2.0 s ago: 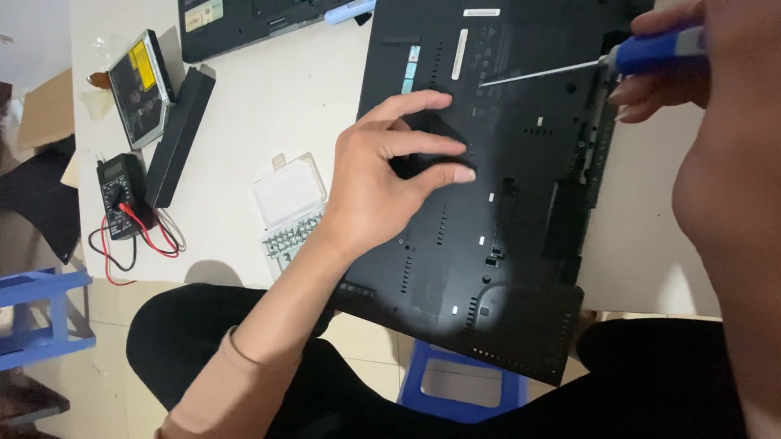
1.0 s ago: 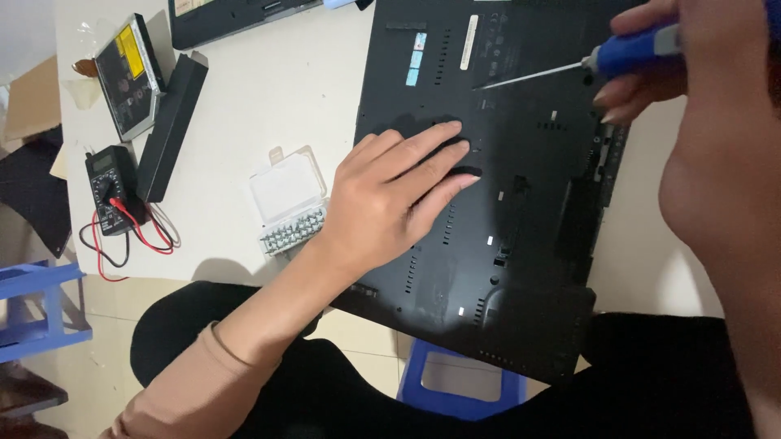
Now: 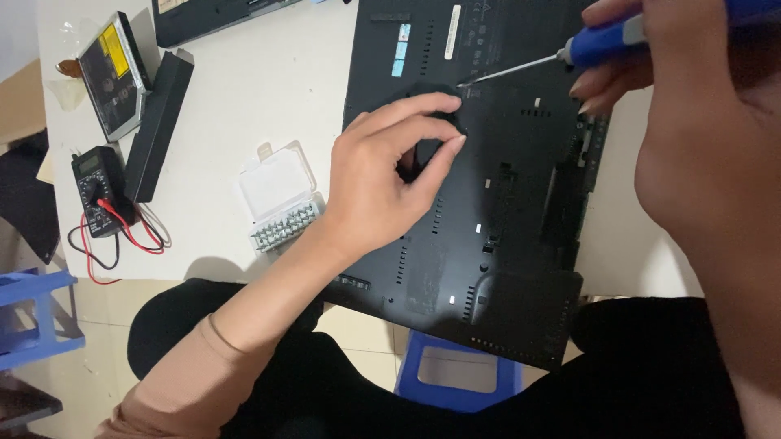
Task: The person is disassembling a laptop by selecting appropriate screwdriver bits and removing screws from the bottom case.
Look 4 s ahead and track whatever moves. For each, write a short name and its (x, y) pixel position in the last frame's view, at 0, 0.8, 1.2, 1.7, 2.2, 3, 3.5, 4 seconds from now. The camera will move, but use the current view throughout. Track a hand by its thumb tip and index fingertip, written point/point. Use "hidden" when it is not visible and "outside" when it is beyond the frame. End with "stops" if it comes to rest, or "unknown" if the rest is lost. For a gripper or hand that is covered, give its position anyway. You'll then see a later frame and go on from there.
blue-handled screwdriver: (578, 50) (601, 38) (614, 44) (610, 48) (608, 54) (613, 93) (678, 63) (659, 66)
left hand: (458, 138)/(458, 143) (461, 134)/(462, 132) (475, 159)/(468, 141) (482, 169)/(466, 146) (482, 167)/(464, 144) (491, 233)/(455, 154) (490, 232)/(454, 152) (465, 177)/(443, 145)
right hand: outside/(596, 17) outside outside/(634, 6) outside/(637, 8) outside/(627, 12) (658, 109)/(601, 76) (725, 69)/(658, 53) (728, 106)/(649, 44)

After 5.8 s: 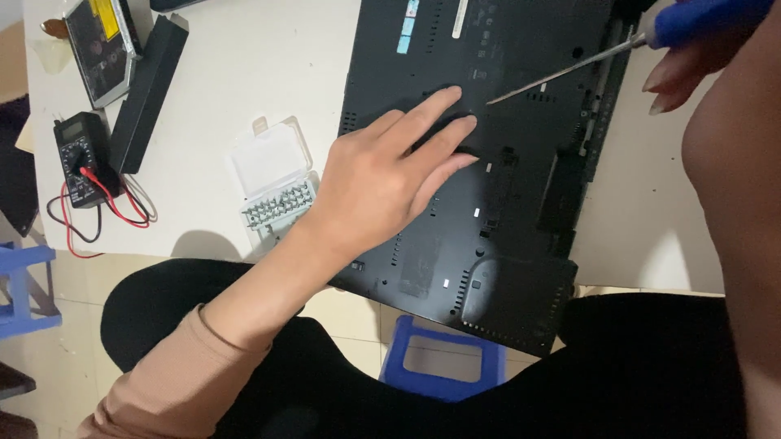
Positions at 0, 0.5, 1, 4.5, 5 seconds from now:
blue-handled screwdriver: hidden (609, 71) (581, 75) hidden hidden
left hand: (469, 151)/(468, 123) (486, 169)/(464, 142) (489, 189)/(466, 139) (441, 311)/(464, 145) (438, 308)/(463, 143)

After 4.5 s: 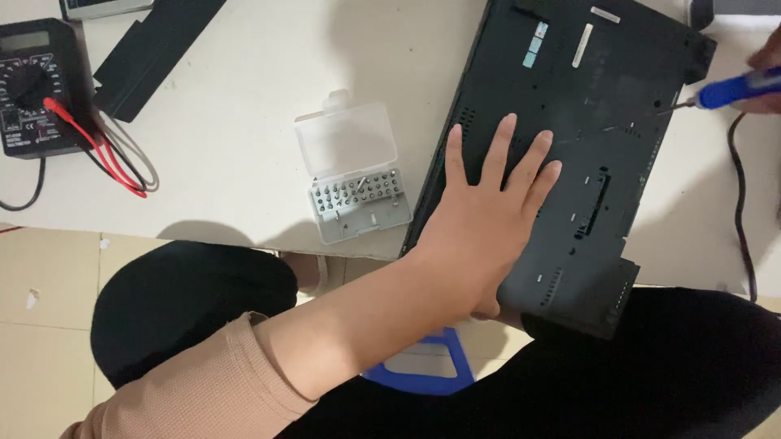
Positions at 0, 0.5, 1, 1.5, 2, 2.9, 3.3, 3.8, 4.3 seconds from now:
blue-handled screwdriver: hidden hidden (695, 102) (693, 121) (688, 131) (705, 105) (700, 109) (707, 113) hidden
left hand: (494, 313)/(558, 165) (489, 310)/(554, 163) (493, 317)/(561, 164) (503, 324)/(567, 172) (489, 313)/(565, 171) (497, 318)/(563, 169) (499, 326)/(560, 170) (499, 327)/(563, 169) (434, 380)/(474, 154)

